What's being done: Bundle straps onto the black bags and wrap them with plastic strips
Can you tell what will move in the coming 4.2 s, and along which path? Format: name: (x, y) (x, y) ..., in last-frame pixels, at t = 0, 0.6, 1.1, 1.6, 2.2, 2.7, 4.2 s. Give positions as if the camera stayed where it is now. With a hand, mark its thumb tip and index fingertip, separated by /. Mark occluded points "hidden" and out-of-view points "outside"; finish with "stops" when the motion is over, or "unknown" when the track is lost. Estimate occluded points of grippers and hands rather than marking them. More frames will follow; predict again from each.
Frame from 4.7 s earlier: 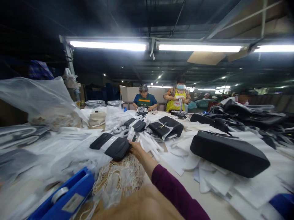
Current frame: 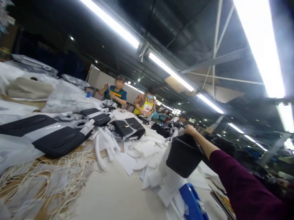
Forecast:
black bag with wrapped straps and foam sheet: (185, 155) outside outside outside outside outside outside
right hand: (185, 133)/(185, 131) (226, 175)/(206, 158) outside outside/(161, 209) outside outside outside

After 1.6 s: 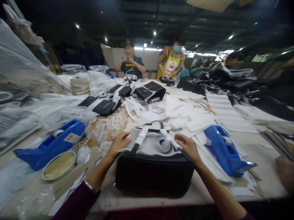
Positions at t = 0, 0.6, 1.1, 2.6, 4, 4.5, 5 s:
black bag with wrapped straps and foam sheet: (155, 162) (164, 159) (163, 166) (153, 157) (138, 163) (133, 164) (134, 166)
left hand: (133, 139)/(132, 134) (159, 156)/(162, 150) (176, 152)/(167, 154) (131, 159)/(132, 145) (121, 160)/(124, 157) (122, 168)/(125, 171) (124, 161)/(126, 152)
right hand: (175, 141)/(175, 137) (185, 146)/(182, 142) (190, 147)/(186, 139) (180, 147)/(178, 149) unknown

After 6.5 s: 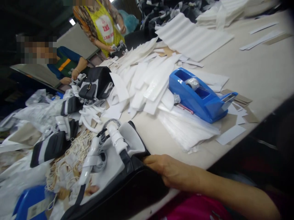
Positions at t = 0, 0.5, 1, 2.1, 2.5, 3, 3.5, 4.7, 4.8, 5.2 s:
black bag with wrapped straps and foam sheet: (119, 180) (117, 180) (122, 187) (97, 214) (105, 203) (108, 196) (111, 190) (113, 193) (110, 197) (115, 191)
right hand: (154, 176)/(142, 186) (148, 161)/(140, 152) (144, 158)/(138, 162) (142, 165)/(131, 164) (136, 202)/(131, 170) (141, 188)/(141, 159) (132, 177)/(144, 160) (111, 161)/(105, 156) (106, 164)/(93, 167) (110, 158)/(102, 153)

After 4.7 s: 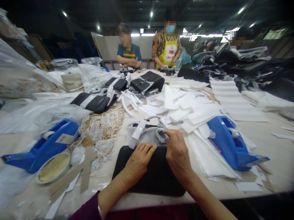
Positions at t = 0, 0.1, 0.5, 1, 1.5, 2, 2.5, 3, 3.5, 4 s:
black bag with wrapped straps and foam sheet: (151, 164) (149, 165) (148, 164) (147, 162) (149, 160) (150, 146) (151, 146) (150, 152) (149, 149) (148, 147)
white plastic strip: hidden hidden hidden hidden hidden hidden hidden hidden (122, 97) (138, 102)
left hand: (146, 157)/(157, 148) (144, 155)/(153, 147) (137, 133)/(132, 127) (131, 132)/(131, 128) (144, 124)/(152, 120) (148, 127)/(154, 127) (144, 145)/(151, 136) (151, 161)/(158, 146) unknown
right hand: (166, 141)/(162, 135) (156, 141)/(148, 137) (154, 139)/(152, 132) (153, 140)/(149, 135) (151, 142)/(147, 141) (150, 144)/(146, 144) (154, 140)/(149, 139) (155, 140)/(150, 137) (125, 112)/(123, 108) (149, 109)/(146, 109)

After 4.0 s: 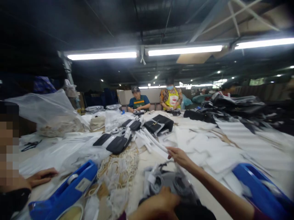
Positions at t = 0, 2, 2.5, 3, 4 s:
black bag with wrapped straps and foam sheet: (175, 200) (182, 205) (184, 208) outside outside
white plastic strip: (157, 144) (223, 217) hidden hidden hidden
left hand: (190, 219)/(190, 207) outside/(182, 213) outside/(182, 212) outside/(188, 214) (187, 219)/(181, 207)
right hand: (168, 152)/(164, 151) outside (214, 213)/outside outside/(208, 210) outside/(210, 201)

